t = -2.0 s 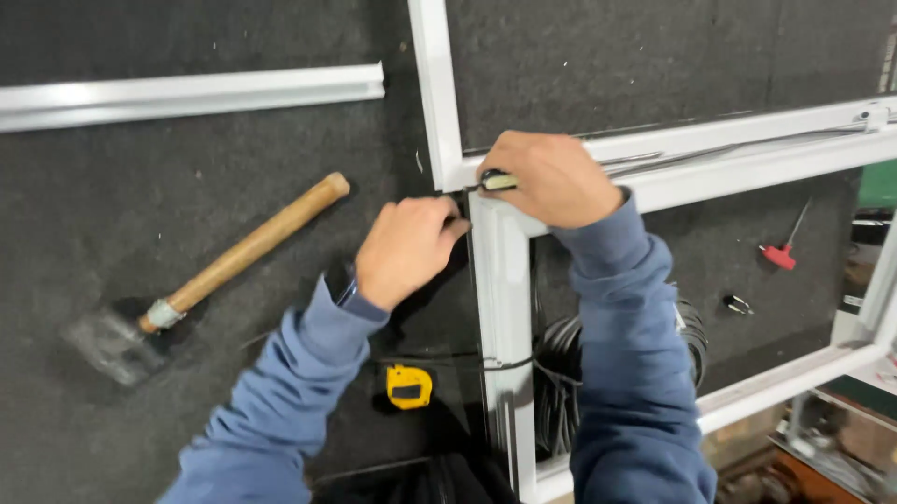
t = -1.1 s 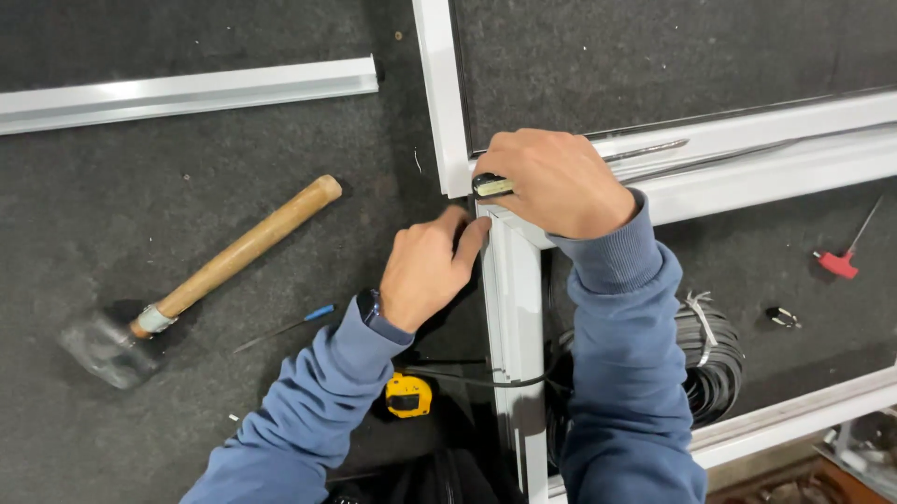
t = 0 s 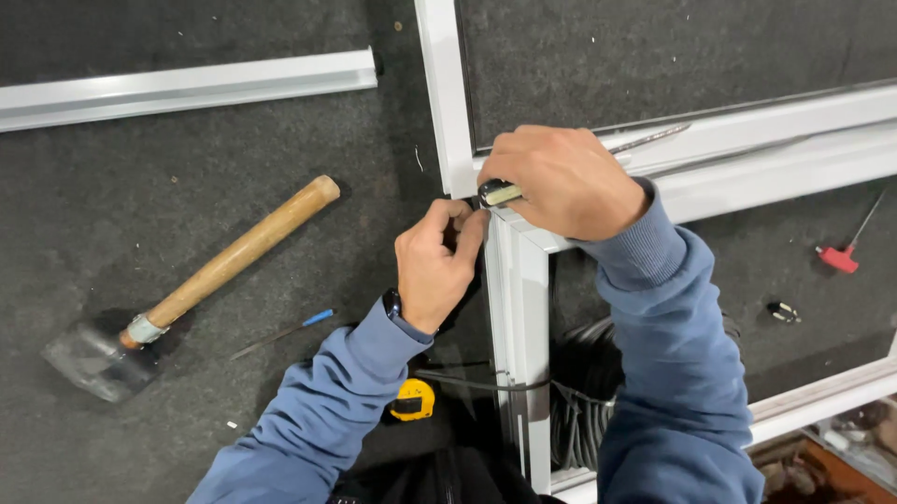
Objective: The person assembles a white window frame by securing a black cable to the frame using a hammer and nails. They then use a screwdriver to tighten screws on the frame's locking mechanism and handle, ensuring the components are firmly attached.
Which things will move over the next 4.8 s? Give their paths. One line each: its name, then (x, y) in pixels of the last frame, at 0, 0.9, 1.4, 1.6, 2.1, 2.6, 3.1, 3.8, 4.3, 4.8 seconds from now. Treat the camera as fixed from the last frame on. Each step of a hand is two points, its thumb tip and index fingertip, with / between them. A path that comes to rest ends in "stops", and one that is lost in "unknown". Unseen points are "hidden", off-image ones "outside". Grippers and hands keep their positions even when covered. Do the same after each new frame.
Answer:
screwdriver with black and cream handle: (563, 169) (575, 159) (734, 204) (813, 433) outside outside outside outside outside outside
black rubber gasket strip: (743, 148) (749, 148) (743, 143) (749, 128) (749, 128) (749, 128) (749, 128) (749, 128) (749, 128) (747, 149)
left hand: (482, 215)/(466, 219) (486, 221)/(474, 224) (469, 209)/(456, 198) (421, 221)/(418, 208) (296, 430)/(283, 407) outside (838, 411)/(831, 392) outside outside outside
right hand: (510, 196)/(492, 183) (508, 197)/(509, 170) (650, 187)/(673, 169) (740, 388)/(768, 376) outside outside outside outside outside outside

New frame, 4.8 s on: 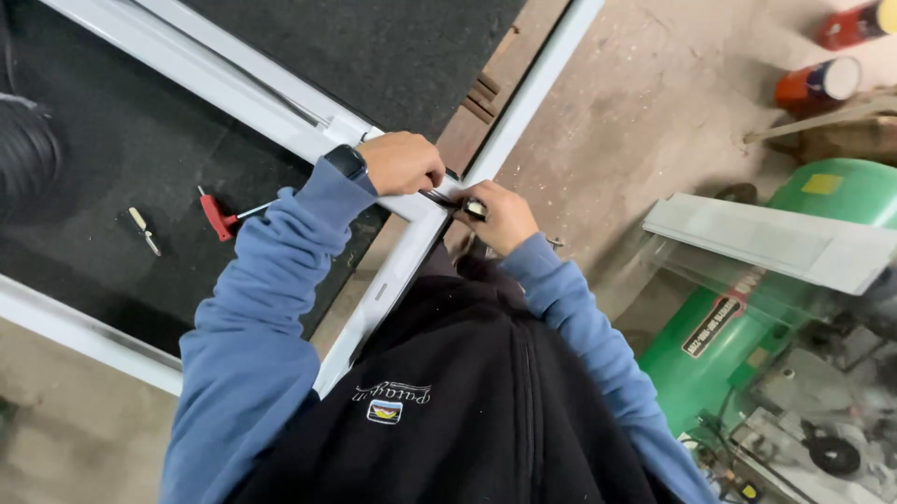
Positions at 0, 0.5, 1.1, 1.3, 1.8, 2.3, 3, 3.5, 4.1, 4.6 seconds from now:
screwdriver with black and cream handle: (484, 213) (483, 200) (518, 187) (552, 209) (505, 183) (464, 169) (513, 239) (518, 253) (527, 258) (518, 257)
black rubber gasket strip: (210, 56) (220, 62) (244, 81) (260, 90) (263, 94) (307, 110) (386, 129) (386, 122) (383, 116) (382, 111)
left hand: (426, 187)/(433, 182) (430, 189)/(436, 178) (438, 197)/(446, 196) (441, 199)/(444, 193) (441, 197)/(446, 192) (446, 185)/(451, 186) (438, 177)/(447, 181) (442, 178)/(451, 181) (440, 173)/(449, 176) (444, 179)/(450, 178)
right hand: (460, 213)/(460, 196) (455, 204)/(460, 194) (492, 191)/(496, 184) (622, 207)/(568, 218) (566, 182)/(532, 202) (494, 156)/(494, 180) (523, 276)/(534, 256) (529, 298)/(537, 269) (540, 299)/(547, 276) (528, 293)/(541, 271)

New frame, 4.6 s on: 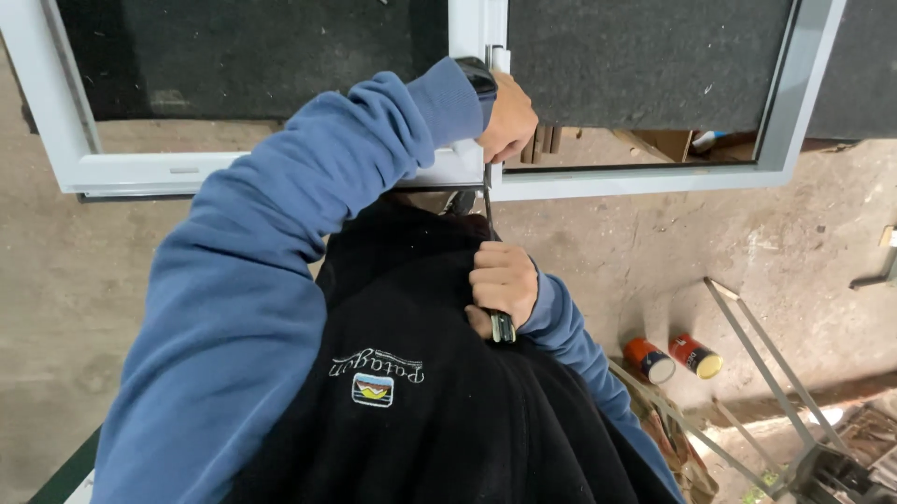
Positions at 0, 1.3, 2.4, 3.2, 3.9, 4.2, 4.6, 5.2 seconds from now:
screwdriver with black and cream handle: (495, 272) (495, 257) (490, 267) (582, 299) (510, 206) (511, 228) (655, 208) (548, 57)
left hand: (484, 155)/(487, 159) (492, 147)/(489, 162) (487, 148)/(493, 157) (483, 152)/(490, 154) (490, 141)/(493, 151) (491, 150)/(495, 153) (516, 137)/(515, 128) (481, 197)/(460, 126)
right hand: (469, 304)/(500, 300) (467, 290)/(498, 284) (460, 305)/(489, 298) (573, 353)/(585, 342) (496, 198)/(487, 178) (501, 212)/(502, 204) (756, 211)/(682, 197) outside/(562, 1)

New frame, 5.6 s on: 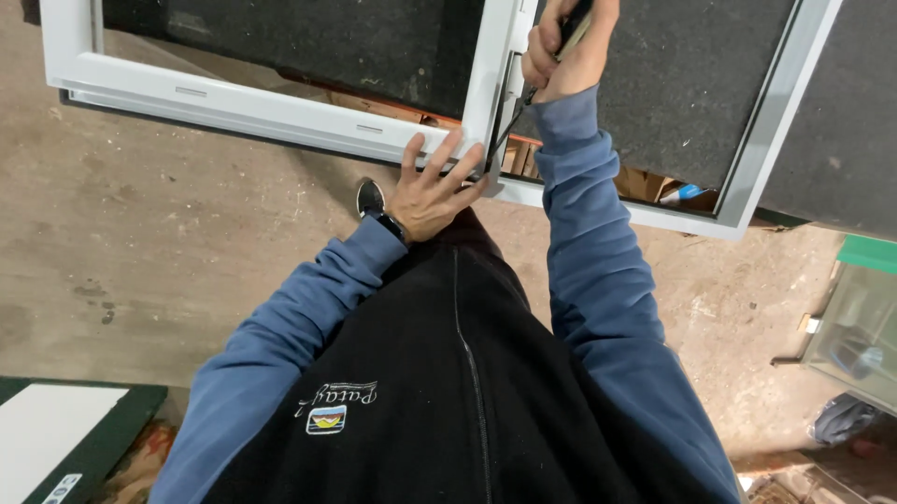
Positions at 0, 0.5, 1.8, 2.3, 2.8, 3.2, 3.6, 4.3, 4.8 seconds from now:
screwdriver with black and cream handle: (547, 63) (512, 54) (514, 24) (524, 1) outside outside outside outside outside
black rubber gasket strip: (505, 77) (494, 90) (502, 68) (501, 69) (513, 41) (514, 36) (528, 26) (509, 38) (516, 22)
left hand: (469, 191)/(484, 178) (469, 188)/(474, 177) (468, 192)/(479, 181) (468, 191)/(474, 183) (466, 197)/(482, 178) (464, 195)/(482, 177) (494, 203)/(505, 172) (485, 129)/(486, 28) (484, 127)/(488, 24)
right hand: outside/(570, 20) outside/(519, 17) outside outside outside outside outside outside outside

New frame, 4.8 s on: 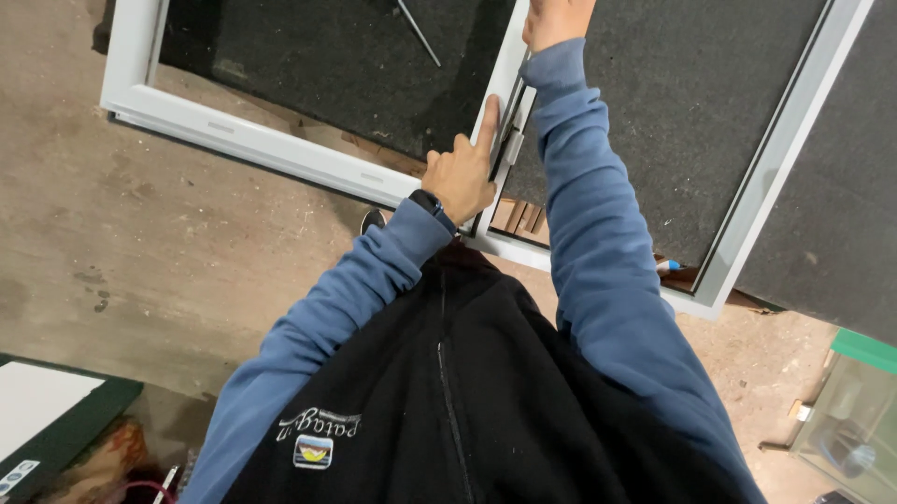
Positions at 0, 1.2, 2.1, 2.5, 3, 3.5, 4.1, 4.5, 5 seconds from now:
screwdriver with black and cream handle: (530, 49) (567, 186) (544, 47) (572, 58) (549, 50) (546, 32) (582, 159) (580, 184) (495, 205)
black rubber gasket strip: (516, 95) (531, 51) (515, 91) (529, 35) (520, 90) (519, 84) (524, 58) stops
left hand: (476, 182)/(486, 97) (498, 138)/(483, 75) (487, 168)/(461, 83) (492, 165)/(466, 78) (491, 170)/(468, 83) (490, 165)/(469, 79) (485, 155)/(490, 70) (489, 126)/(499, 53) (467, 155)/(455, 123)
right hand: outside/(551, 0) (559, 145)/(537, 172) outside/(571, 10) outside/(581, 21) outside/(553, 7) outside (554, 153)/(569, 159) (552, 181)/(568, 180) (476, 207)/(484, 210)

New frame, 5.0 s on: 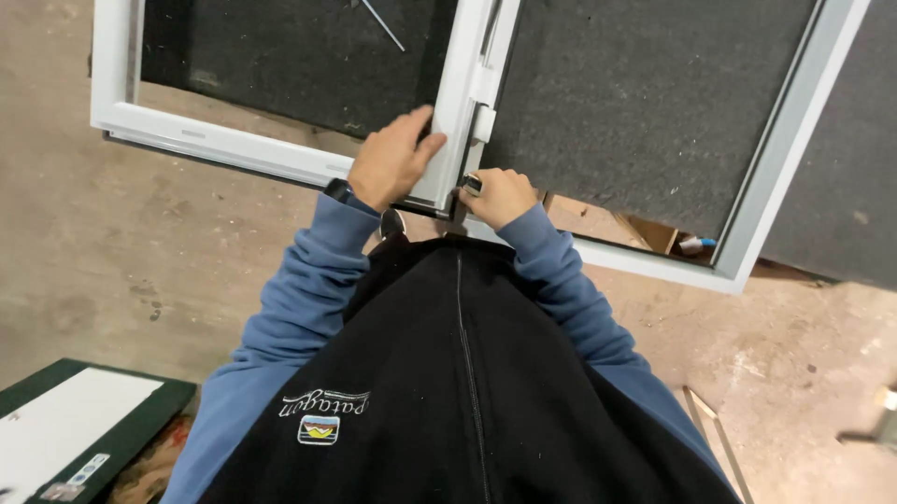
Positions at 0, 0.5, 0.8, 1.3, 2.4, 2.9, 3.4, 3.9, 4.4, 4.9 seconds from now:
screwdriver with black and cream handle: (479, 186) (487, 188) (489, 196) (488, 203) (511, 54) (528, 70) (510, 84) (583, 98) (550, 93) (512, 72)
black rubber gasket strip: (492, 25) (492, 25) (492, 25) (492, 25) outside outside outside outside outside outside
left hand: (441, 136)/(427, 104) (441, 145)/(426, 135) (441, 143)/(425, 137) (449, 247)/(454, 247) (433, 128)/(440, 114) (503, 10)/(518, 4) (496, 49)/(499, 56) (490, 51)/(490, 55) (488, 48)/(490, 57) (496, 42)/(495, 58)
right hand: (459, 190)/(469, 193) (459, 182)/(469, 185) (462, 191)/(472, 191) (464, 203)/(473, 211) (493, 63)/(498, 39) (508, 66)/(517, 50) (492, 77)/(505, 82) (656, 148)/(595, 121) (611, 139)/(564, 122) (517, 102)/(494, 104)

